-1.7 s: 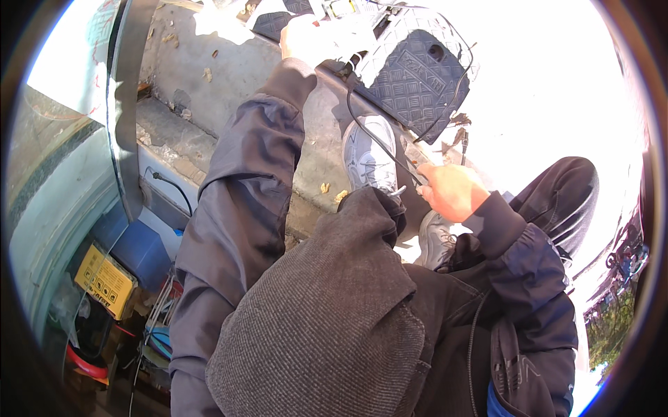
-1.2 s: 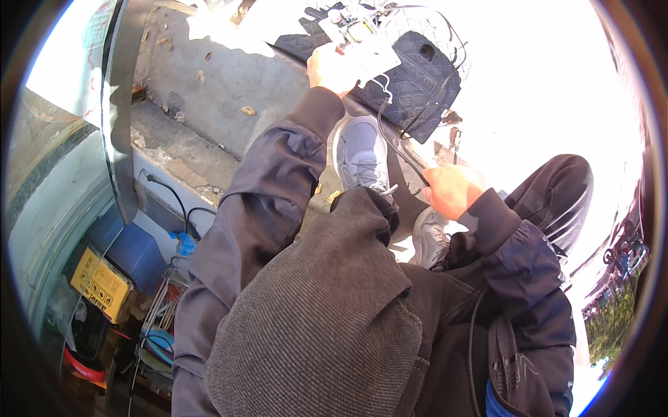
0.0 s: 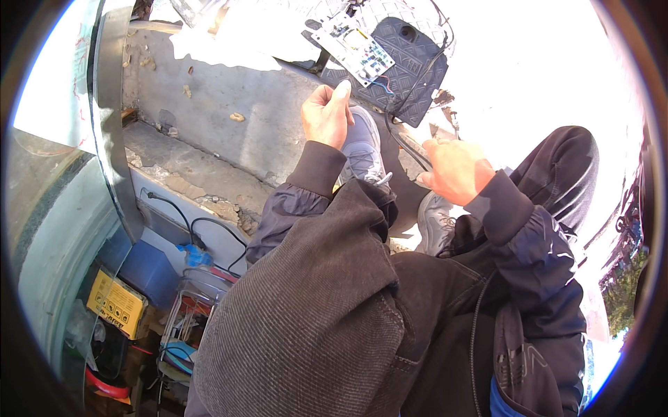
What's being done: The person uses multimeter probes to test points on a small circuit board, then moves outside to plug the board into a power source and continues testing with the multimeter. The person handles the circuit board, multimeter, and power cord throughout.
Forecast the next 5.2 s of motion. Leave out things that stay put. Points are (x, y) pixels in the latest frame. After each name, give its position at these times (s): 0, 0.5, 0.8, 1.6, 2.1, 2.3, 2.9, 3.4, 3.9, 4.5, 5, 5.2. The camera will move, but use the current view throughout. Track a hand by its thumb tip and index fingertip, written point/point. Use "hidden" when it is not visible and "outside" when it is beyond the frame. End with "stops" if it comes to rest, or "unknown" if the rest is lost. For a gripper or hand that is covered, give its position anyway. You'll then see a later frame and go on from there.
red digital multimeter: hidden hidden hidden hidden hidden (246, 391) (246, 391) (245, 387) (256, 405) outside outside outside
black power cord with plug: (399, 138) (402, 141) (416, 164) hidden hidden hidden hidden hidden hidden hidden hidden hidden
left hand: (346, 83)/(339, 105) (317, 88)/(309, 113) (165, 210)/(177, 239) (411, 412)/(419, 413) outside outside outside (255, 385)/(252, 384) (262, 403)/(261, 399) outside outside outside
right hand: (424, 173)/(436, 159) (424, 180)/(439, 165) (460, 231)/(476, 211) outside outside outside outside outside outside outside outside outside

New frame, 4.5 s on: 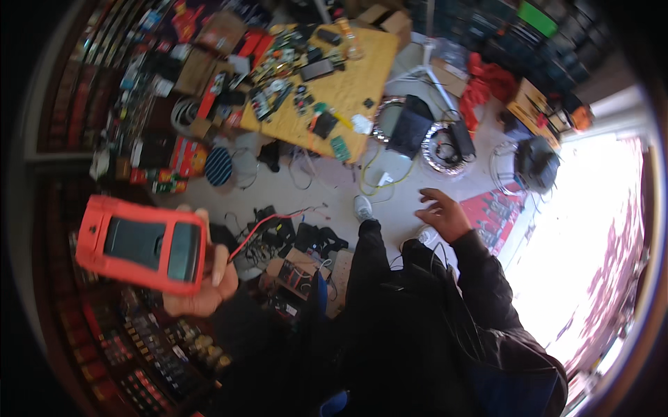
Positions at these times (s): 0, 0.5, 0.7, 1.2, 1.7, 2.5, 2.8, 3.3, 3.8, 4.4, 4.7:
red digital multimeter: (142, 245) (631, 122) (616, 77) hidden hidden (612, 270) (602, 276) (611, 270) (609, 269) (589, 266) (581, 261)
red-tipped test probe with red lead: (311, 210) (518, 230) (546, 232) (531, 311) (518, 347) hidden hidden (612, 279) (608, 267) (603, 254) (600, 246)
gray test probe with black lead: hidden hidden (535, 224) (526, 311) (515, 348) (580, 314) (595, 303) (612, 284) (608, 273) (603, 260) (601, 251)
left hand: (165, 291)/(163, 213) (627, 245)/(602, 70) (635, 144)/(596, 62) unknown
right hand: (418, 216)/(421, 194) (485, 232)/(482, 231) (539, 253)/(537, 249) (561, 325)/(559, 326) (520, 356)/(515, 354) (574, 331)/(572, 331) (602, 288)/(600, 288) (615, 274)/(613, 267) (611, 275)/(607, 270) (602, 257)/(600, 258) (599, 244)/(596, 244)

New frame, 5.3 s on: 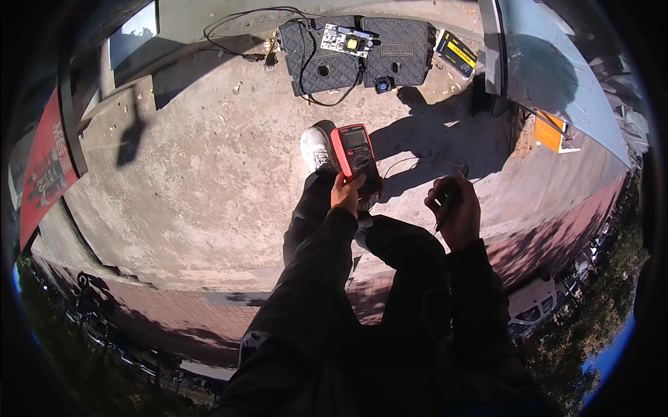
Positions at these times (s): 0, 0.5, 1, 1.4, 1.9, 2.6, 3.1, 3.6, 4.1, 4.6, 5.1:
red digital multimeter: (356, 160) (330, 90) (317, 76) (318, 80) stops
red-tipped test probe with red lead: (445, 203) (436, 94) (393, 64) (383, 61) (395, 65) (341, 62) stops
gray test probe with black lead: (444, 216) (433, 102) (393, 70) (386, 67) (390, 71) (389, 46) (373, 45) (361, 39) (361, 34) (366, 32) (368, 36)
left hand: (363, 177)/(357, 169) (333, 109)/(329, 96) (315, 93)/(315, 92) (326, 81)/(323, 84) (364, 74)/(368, 63) (338, 58)/(347, 62) (339, 60)/(344, 58) (336, 60)/(340, 57) (338, 63)/(340, 58) (339, 64)/(342, 59) (342, 63)/(346, 57)
right hand: (461, 173)/(445, 186) (446, 79)/(433, 84) (399, 55)/(390, 58) (380, 55)/(379, 57) (395, 46)/(390, 49) (379, 47)/(382, 40) (362, 43)/(366, 40) (347, 40)/(347, 35) (347, 35)/(347, 33) (354, 32)/(356, 30) (356, 38)/(356, 36)

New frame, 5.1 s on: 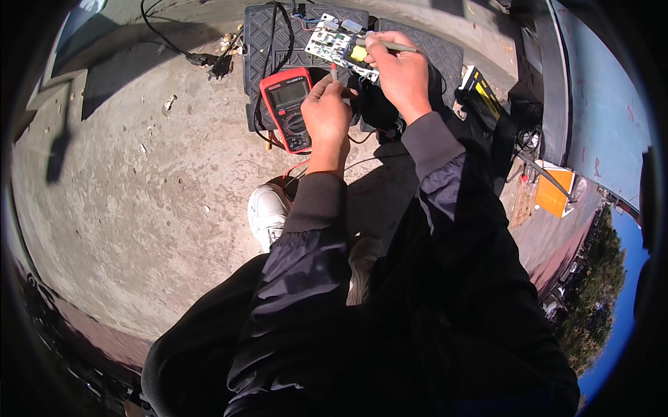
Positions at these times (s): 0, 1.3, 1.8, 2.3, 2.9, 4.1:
red-tipped test probe with red lead: (335, 76) (303, 49) (284, 47) (288, 49) stops
gray test probe with black lead: (388, 44) (377, 48) (376, 47) (369, 49) stops
left hand: (335, 83)/(343, 75) (305, 56)/(305, 53) (289, 44)/(296, 52) (290, 47)/(297, 52) (291, 46)/(298, 49) (294, 46)/(298, 47)
right hand: (370, 42)/(369, 41) (363, 45)/(360, 40) (361, 45)/(360, 40) (351, 50)/(347, 41) (349, 51)/(346, 44) (348, 48)/(346, 38)

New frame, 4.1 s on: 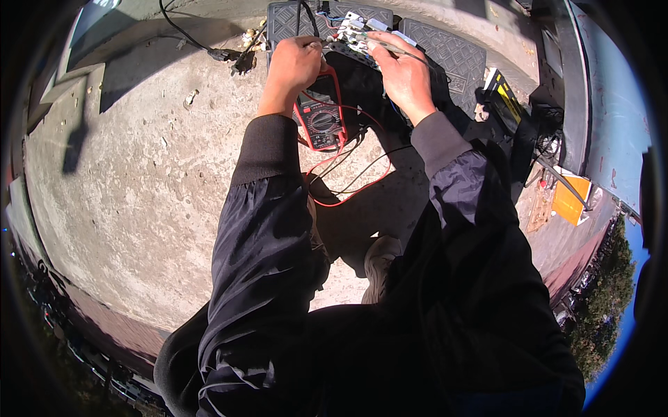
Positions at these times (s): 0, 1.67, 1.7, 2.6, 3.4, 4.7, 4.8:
small white circuit board: (363, 39) (367, 43) (367, 43) (368, 41) (367, 40) (366, 53) (367, 45)
red-tipped test probe with red lead: (315, 45) (329, 46) (329, 46) (333, 49) (334, 50) (331, 42) (335, 43)
left hand: (318, 44)/(322, 45) (332, 46)/(338, 50) (332, 46)/(338, 50) (339, 48)/(337, 46) (338, 47)/(337, 46) (333, 45)/(333, 41) (334, 45)/(340, 46)
right hand: (373, 47)/(370, 37) (391, 46)/(390, 41) (392, 46)/(390, 41) (390, 45)/(390, 40) (385, 41)/(385, 39) (381, 45)/(371, 38) (379, 35)/(380, 37)

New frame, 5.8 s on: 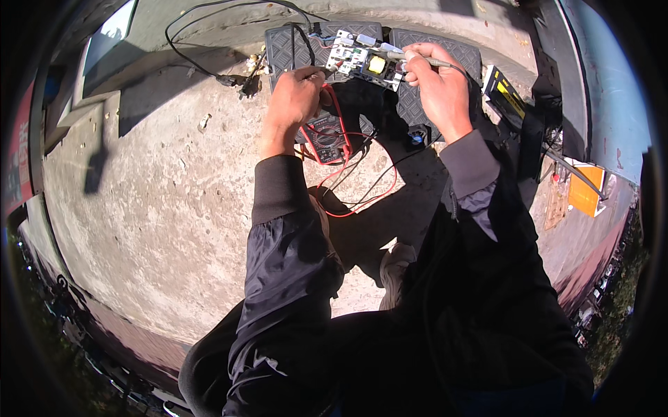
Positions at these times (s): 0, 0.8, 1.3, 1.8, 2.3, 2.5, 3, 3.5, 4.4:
red-tipped test probe with red lead: (314, 75) (320, 67) (330, 66) stops
gray test probe with black lead: (423, 59) (414, 56) (403, 56) (396, 55) (391, 54) (391, 55) (386, 54) stops
left hand: (320, 75)/(327, 82) (327, 66)/(335, 73) (334, 62)/(338, 72) (335, 60)/(338, 67) (336, 65)/(340, 69) stops
right hand: (408, 54)/(405, 53) (400, 52)/(397, 50) (394, 55)/(390, 50) (387, 55)/(385, 51) (381, 53)/(381, 50) stops

